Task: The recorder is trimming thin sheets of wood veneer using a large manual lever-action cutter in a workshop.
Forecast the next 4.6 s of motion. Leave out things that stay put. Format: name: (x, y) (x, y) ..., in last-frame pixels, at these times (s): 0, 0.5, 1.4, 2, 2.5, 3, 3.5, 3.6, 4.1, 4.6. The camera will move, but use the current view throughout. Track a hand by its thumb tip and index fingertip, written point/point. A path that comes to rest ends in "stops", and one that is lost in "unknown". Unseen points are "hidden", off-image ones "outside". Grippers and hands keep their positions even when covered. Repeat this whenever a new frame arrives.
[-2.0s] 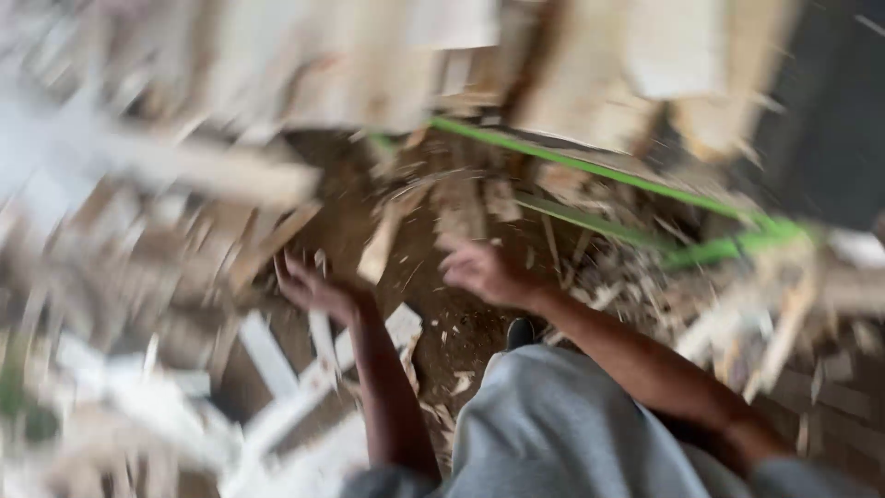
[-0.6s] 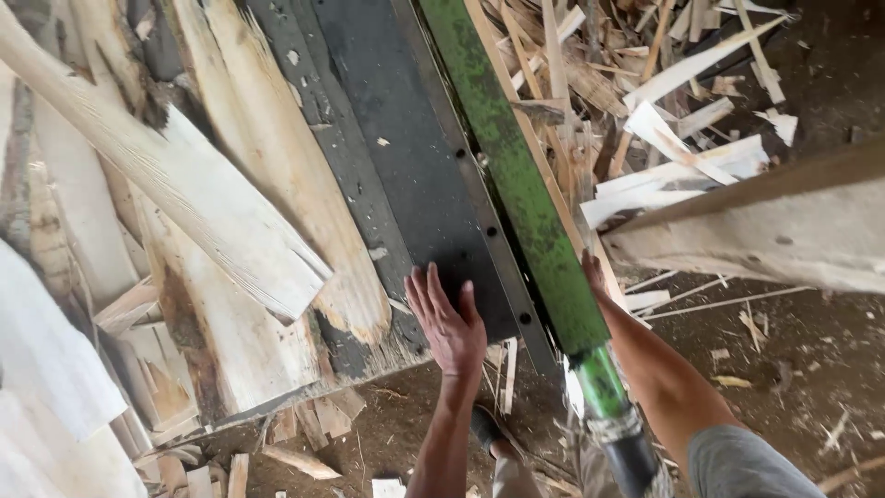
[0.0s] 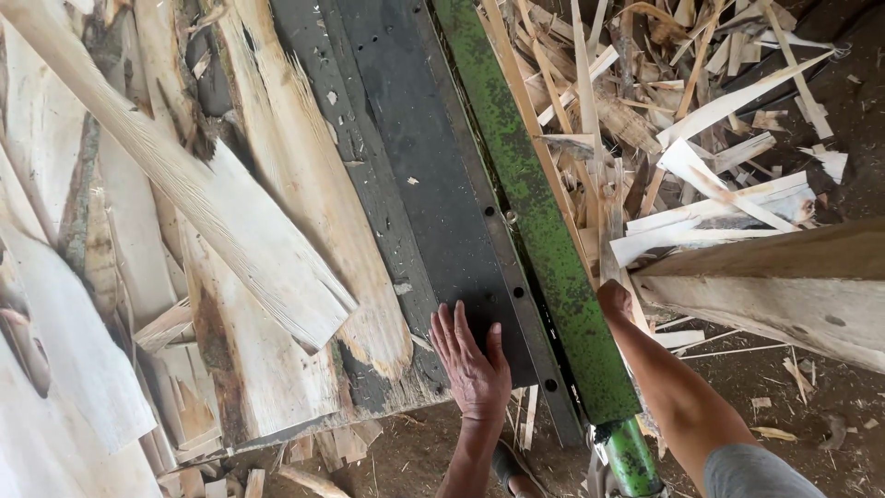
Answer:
green cutter blade lever with black handle: (539, 214) (539, 214) (539, 214) (539, 214) (484, 209) (499, 224) (520, 233) (534, 224) (554, 209) (551, 140)
narrow tapered veneer strip: (539, 152) (541, 135) (429, 122) (351, 201) (330, 266) (412, 331) (381, 344) (369, 319) (347, 194) (348, 169)
left hand: (495, 324)/(456, 301) (488, 320)/(450, 299) (428, 357)/(411, 295) (420, 333)/(414, 303) (368, 450)/(356, 407) outside/(344, 493) (282, 439)/(300, 418) (258, 404)/(274, 383) (225, 272)/(223, 265) (226, 236)/(226, 233)
right hand: (600, 285)/(606, 286) (586, 242)/(586, 240) (605, 386)/(616, 326) outside/(466, 433) outside/(621, 431) outside/(635, 456) outside/(622, 447) outside/(633, 427) outside/(668, 439) (640, 423)/(660, 389)

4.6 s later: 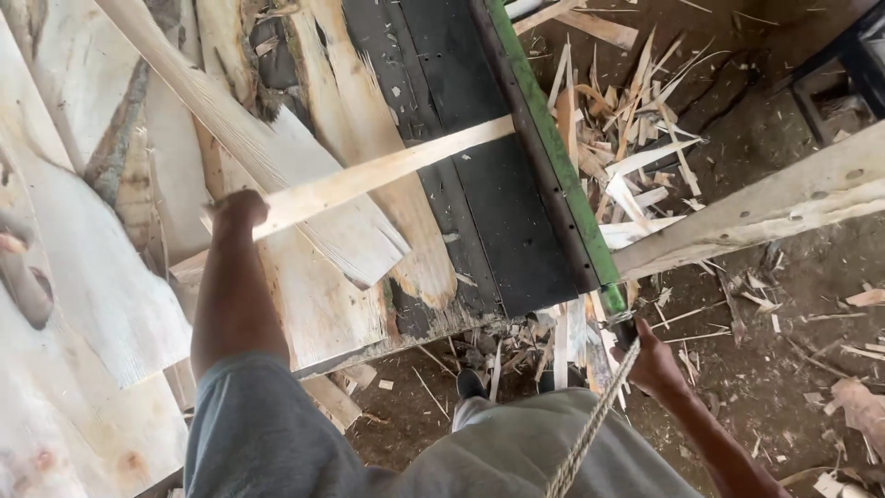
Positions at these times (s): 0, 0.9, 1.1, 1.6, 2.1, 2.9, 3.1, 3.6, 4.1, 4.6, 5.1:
green cutter blade lever with black handle: (549, 159) (578, 181) (581, 176) (574, 184) (566, 188) (563, 194) (562, 194) (557, 198) (534, 170) (561, 185) (574, 197)
narrow tapered veneer strip: (380, 172) (453, 163) (465, 154) (503, 161) (500, 162) (508, 172) (506, 171) (508, 173) (491, 144) (497, 157) (508, 178)
left hand: (260, 213)/(253, 213) (488, 268)/(459, 237) (502, 256)/(476, 222) (518, 251)/(495, 215) (516, 241)/(496, 208) (516, 226)/(504, 195) (512, 228)/(501, 197) (513, 228)/(502, 196) (512, 226)/(493, 196) (508, 225)/(494, 195) (519, 247)/(514, 233)
right hand: (614, 348)/(625, 321) (640, 347)/(634, 312) (645, 354)/(640, 311) (624, 352)/(631, 307) (614, 349)/(627, 309) (620, 357)/(634, 309) (621, 356)/(632, 310) (619, 353)/(626, 314) (601, 353)/(608, 317) (616, 346)/(628, 316) (618, 346)/(630, 323)

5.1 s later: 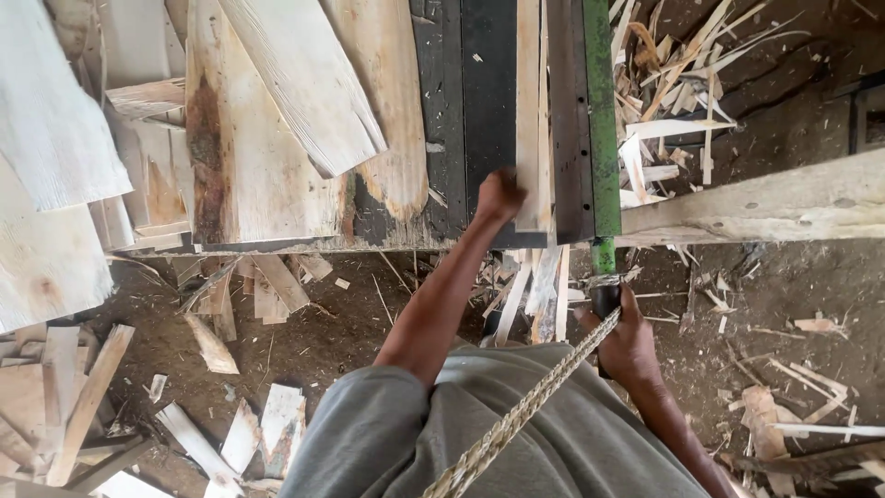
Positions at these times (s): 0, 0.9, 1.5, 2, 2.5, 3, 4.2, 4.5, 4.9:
green cutter blade lever with black handle: (588, 125) outside stops
narrow tapered veneer strip: (528, 108) (492, 139) (397, 174) (150, 195) hidden hidden hidden hidden hidden
long pale veneer sheet with notched edge: (295, 69) (295, 69) (295, 69) (295, 69) (295, 69) (295, 69) (285, 119) (350, 108) (446, 116)
left hand: (518, 188)/(517, 172) (500, 281)/(505, 279) (459, 291)/(459, 283) (310, 342)/(325, 318) (233, 312)/(245, 295) (286, 295)/(296, 284) (289, 241)/(277, 193) (325, 262)/(318, 213) (437, 250)/(418, 227)
right hand: (583, 312)/(604, 293) (550, 268)/(549, 265) (494, 317)/(481, 310) (372, 306)/(368, 306) (146, 366)/(115, 346) (305, 193)/(313, 142) (327, 348)/(341, 307) (363, 348)/(385, 299) (477, 359)/(520, 308)

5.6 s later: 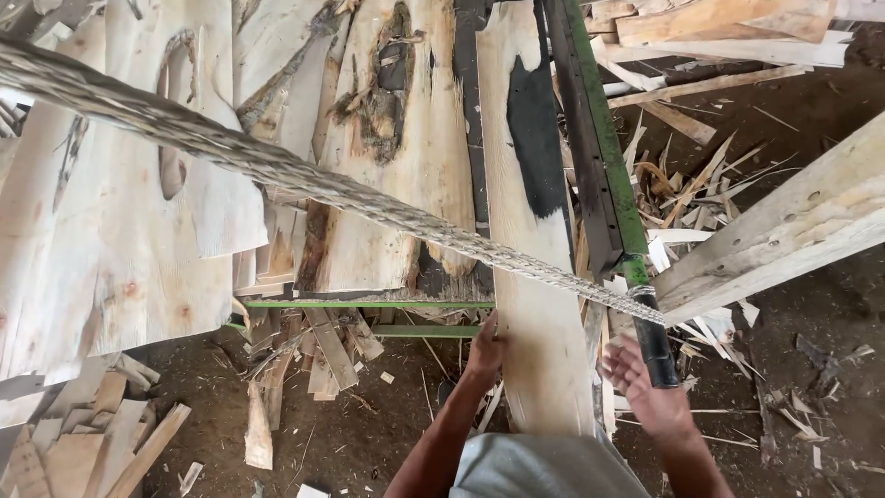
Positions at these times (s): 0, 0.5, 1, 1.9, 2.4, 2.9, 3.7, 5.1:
green cutter blade lever with black handle: (597, 145) (597, 145) (592, 159) (588, 165) (599, 176) (596, 198) (589, 196) (587, 209)
long pale veneer sheet with notched edge: (523, 228) (516, 233) (530, 235) (553, 228) (562, 228) (562, 240) (551, 230) (553, 225)
left hand: (509, 342)/(501, 309) (481, 319)/(483, 310) (512, 330)/(499, 307) (523, 296)/(532, 283) (557, 295)/(547, 275) (554, 293)/(542, 274) (541, 271)/(532, 254) (534, 245)/(535, 216)
right hand: (636, 347)/(617, 340) (557, 381)/(576, 353) (638, 346)/(625, 344) (617, 348)/(623, 327) (631, 346)/(636, 326) (619, 354)/(637, 331) (610, 356)/(634, 328) (602, 360)/(620, 340)

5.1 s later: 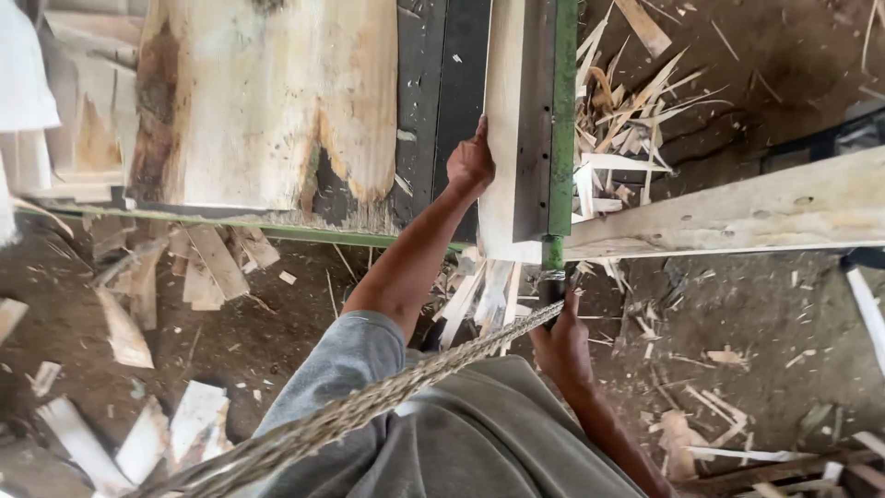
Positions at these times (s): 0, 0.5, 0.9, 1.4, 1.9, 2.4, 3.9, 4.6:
green cutter blade lever with black handle: (550, 118) (553, 132) (557, 123) (546, 108) (541, 114) (559, 119) (559, 116) (567, 152)
long pale veneer sheet with notched edge: (502, 125) (501, 131) (506, 124) (500, 106) (499, 111) (506, 125) (507, 115) (529, 144)
left hand: (477, 153)/(483, 112) (482, 157)/(487, 116) (497, 188)/(490, 120) (499, 181)/(488, 124) (489, 162)/(474, 127) (487, 145)/(482, 155) (511, 169)/(499, 122) (530, 185)/(515, 128)
right hand: (534, 317)/(557, 294) (544, 323)/(564, 293) (560, 318)/(575, 284) (529, 319)/(555, 299) (536, 324)/(558, 293) (544, 307)/(568, 288) (557, 310)/(578, 295) (555, 322)/(580, 305)

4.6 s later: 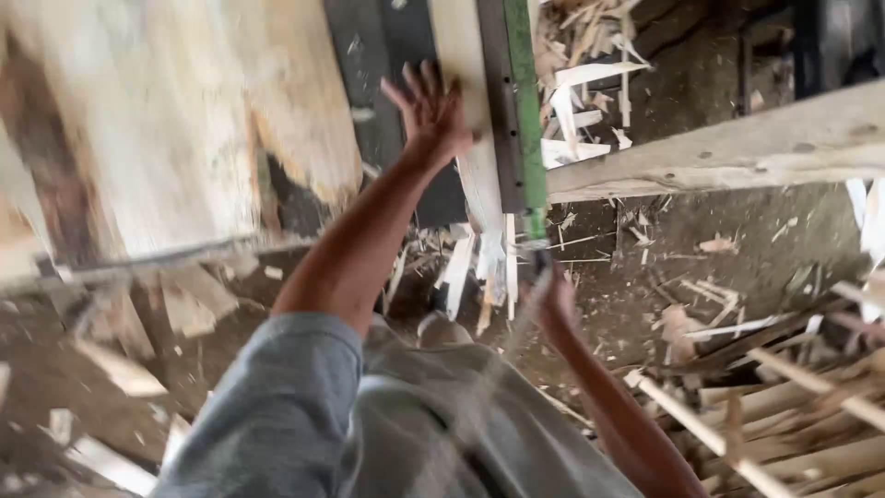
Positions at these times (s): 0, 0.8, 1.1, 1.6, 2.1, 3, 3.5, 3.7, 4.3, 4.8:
green cutter blade lever with black handle: (514, 104) (512, 63) (518, 40) (501, 53) (501, 53) (501, 53) (492, 67) (506, 83) (485, 96) (472, 102)
long pale veneer sheet with notched edge: (466, 97) (418, 61) (390, 20) (374, 105) (249, 93) (143, 273) outside (22, 158) (18, 152) (27, 169)
left hand: (479, 145)/(444, 80) (469, 178)/(405, 137) (428, 176)/(377, 136) (385, 217)/(387, 214) (246, 253)/(248, 236) (108, 317)/(122, 300) outside outside outside outside
right hand: (543, 291)/(564, 264) (545, 305)/(550, 287) (541, 295)/(538, 282) (476, 303)/(457, 302) (351, 316)/(338, 293) (230, 291)/(223, 289) (595, 275)/(548, 254) (564, 327)/(549, 265) (535, 296)/(540, 262) (525, 291)/(530, 261)

